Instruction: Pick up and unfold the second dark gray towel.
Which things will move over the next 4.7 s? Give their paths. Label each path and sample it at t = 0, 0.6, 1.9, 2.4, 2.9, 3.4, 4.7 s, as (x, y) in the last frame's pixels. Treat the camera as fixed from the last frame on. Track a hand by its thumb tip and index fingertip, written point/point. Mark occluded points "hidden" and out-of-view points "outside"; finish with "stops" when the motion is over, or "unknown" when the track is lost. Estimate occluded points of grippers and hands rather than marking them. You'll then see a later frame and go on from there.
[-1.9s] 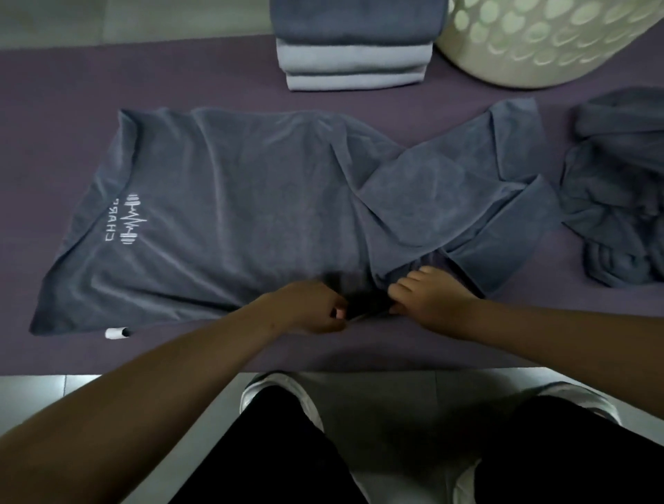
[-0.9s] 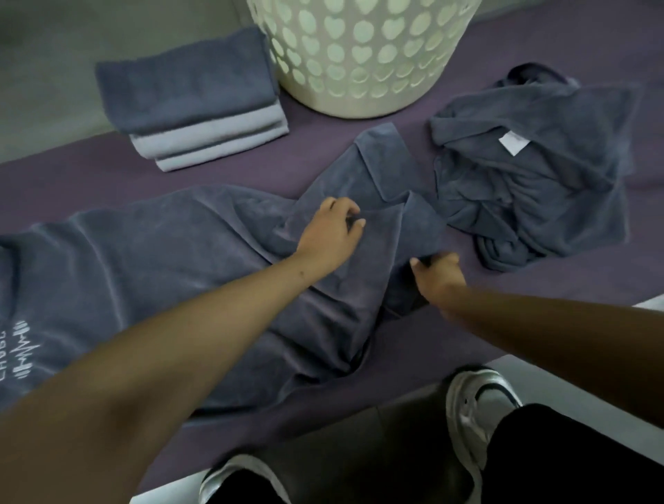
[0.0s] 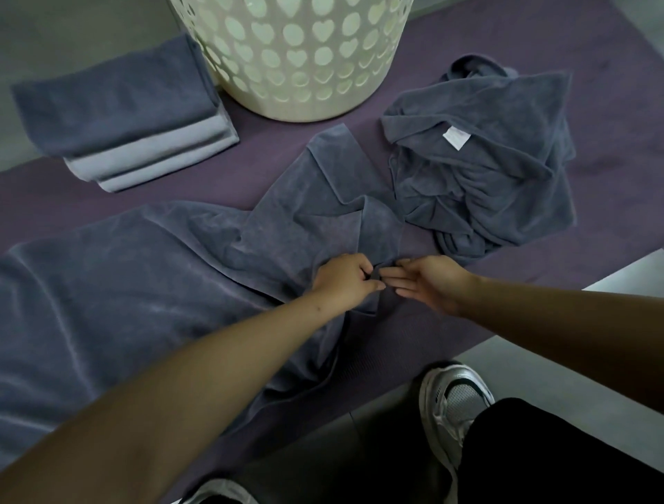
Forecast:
dark gray towel with white logo: (166, 296) (192, 281) (423, 210) (291, 254) (139, 341) (192, 309) (186, 310)
left hand: (385, 280)/(372, 268) (362, 189)/(365, 191) outside outside/(296, 14) outside (52, 291)/(43, 308) outside
right hand: (404, 268)/(392, 264) (458, 270)/(451, 279) outside (449, 167)/(429, 148) (67, 348)/(52, 341) (104, 337)/(118, 333) (207, 167)/(219, 167)

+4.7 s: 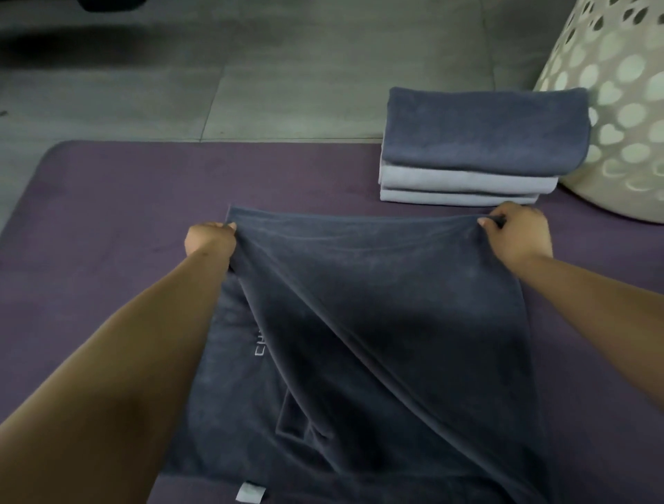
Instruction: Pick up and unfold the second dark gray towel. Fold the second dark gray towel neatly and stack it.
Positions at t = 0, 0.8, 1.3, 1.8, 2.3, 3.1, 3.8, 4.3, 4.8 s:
dark gray towel with white logo: (379, 338) (378, 343) (379, 348) (375, 342) (362, 346) (358, 347) (358, 347) (368, 344) (364, 338)
left hand: (229, 220)/(227, 236) (261, 345)/(273, 351) (214, 414)/(211, 428) (191, 436)/(181, 459) (171, 431)/(173, 446) (300, 457)/(281, 402) (344, 390)/(334, 349) (231, 244)/(226, 253) (240, 244)/(218, 232)
right hand: (484, 215)/(493, 219) (422, 371)/(421, 348) (436, 413)/(412, 342) outside/(419, 469) outside/(457, 502) outside/(469, 499) (407, 386)/(409, 341) (379, 339)/(386, 297) (379, 341)/(379, 302)

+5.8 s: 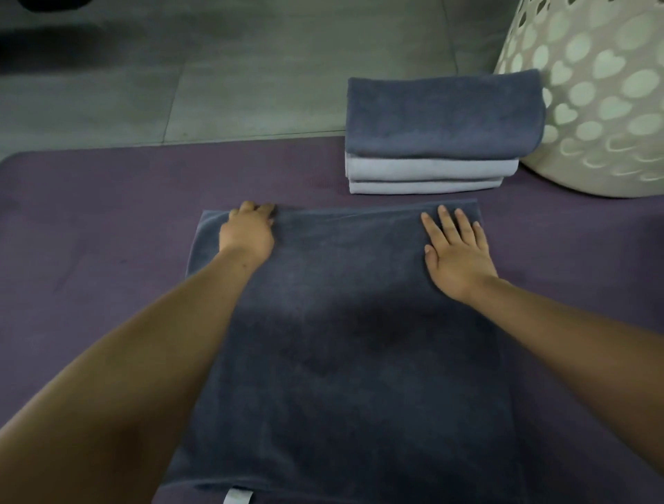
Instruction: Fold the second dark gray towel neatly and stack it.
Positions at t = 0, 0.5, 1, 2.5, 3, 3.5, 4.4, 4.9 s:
dark gray towel with white logo: (348, 338) (348, 338) (348, 338) (379, 357) (411, 342) (409, 334) (408, 331) (412, 338)
left hand: (265, 215)/(268, 202) (274, 201)/(260, 195) (305, 262)/(284, 231) (318, 393)/(289, 341) (409, 416)/(416, 399) (396, 481)/(390, 412) (396, 468)/(397, 403) (345, 305)/(303, 286)
right hand: (428, 243)/(428, 210) (425, 243)/(427, 208) (392, 293)/(396, 252) (405, 377)/(390, 376) (459, 427)/(474, 400) (490, 450)/(507, 447) (475, 477)/(448, 429) (463, 418)/(446, 373)

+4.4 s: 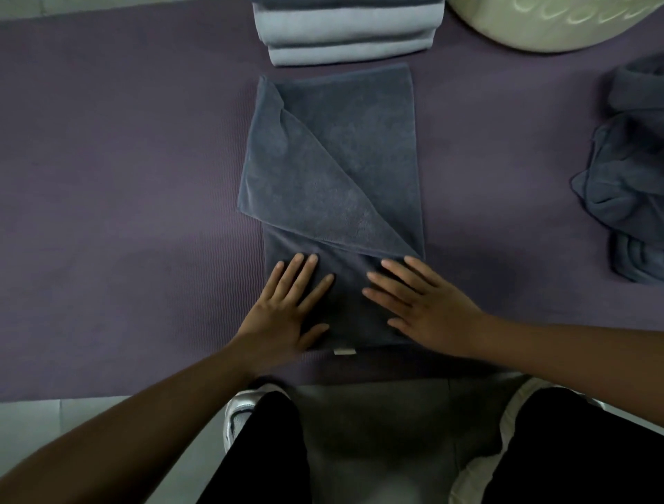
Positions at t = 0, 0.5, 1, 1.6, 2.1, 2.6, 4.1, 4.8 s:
dark gray towel with white logo: (337, 208) (344, 217) (348, 213) (348, 217) (345, 214) (345, 214) (339, 161) (341, 161)
left hand: (328, 320)/(329, 271) (273, 187)/(233, 174) (336, 74)/(334, 83) (298, 138)/(283, 96) (307, 168)/(290, 130) (300, 268)/(280, 232) (255, 160)/(259, 163) (293, 197)/(280, 202)
right hand: (391, 318)/(371, 286) (379, 273)/(367, 238) (404, 121)/(382, 128) (398, 81)/(405, 82) (375, 156)/(386, 121) (408, 229)/(426, 200) (424, 166)/(416, 163) (403, 172)/(421, 183)

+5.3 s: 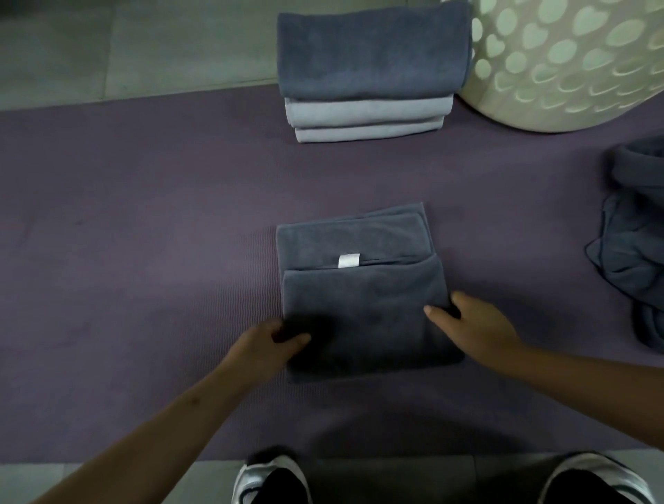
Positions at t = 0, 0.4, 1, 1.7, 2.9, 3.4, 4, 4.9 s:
dark gray towel with white logo: (363, 296) (361, 288) (363, 276) (357, 277) (357, 277) (356, 270) (352, 246) (347, 228)
left hand: (308, 335)/(300, 340) (284, 262)/(280, 273) (302, 246)/(278, 221) (331, 292)/(308, 254) (349, 355)/(356, 317) (351, 341)/(353, 309) (339, 257)/(329, 260) (284, 218)/(265, 220)
right hand: (424, 305)/(446, 318) (428, 246)/(445, 256) (410, 228)/(433, 204) (395, 257)/(408, 223) (389, 338)/(379, 318) (378, 305)/(372, 296) (401, 255)/(408, 240) (398, 187)/(421, 189)

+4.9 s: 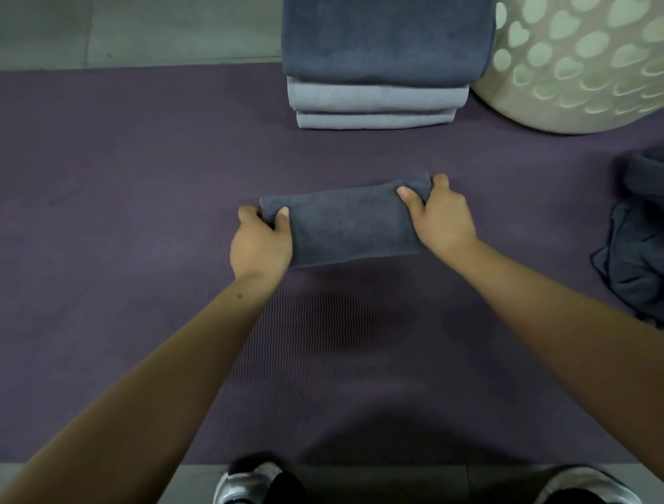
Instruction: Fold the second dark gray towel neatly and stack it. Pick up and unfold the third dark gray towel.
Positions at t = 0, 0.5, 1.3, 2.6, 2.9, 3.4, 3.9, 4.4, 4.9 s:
dark gray towel with white logo: (348, 223) (352, 226) (351, 226) outside outside (383, 1) stops
crumpled dark gray towel: (635, 234) (635, 234) (635, 234) (635, 234) (635, 234) (635, 234) (635, 234) outside outside
left hand: (281, 209)/(259, 210) (370, 223)/(365, 181) (289, 219)/(256, 209) outside outside (389, 33)/outside (561, 157)/(543, 127) outside (659, 180)/outside
right hand: (404, 182)/(428, 186) (377, 203)/(381, 176) (417, 194)/(439, 182) outside outside (420, 9)/outside (656, 168)/(643, 145) outside outside

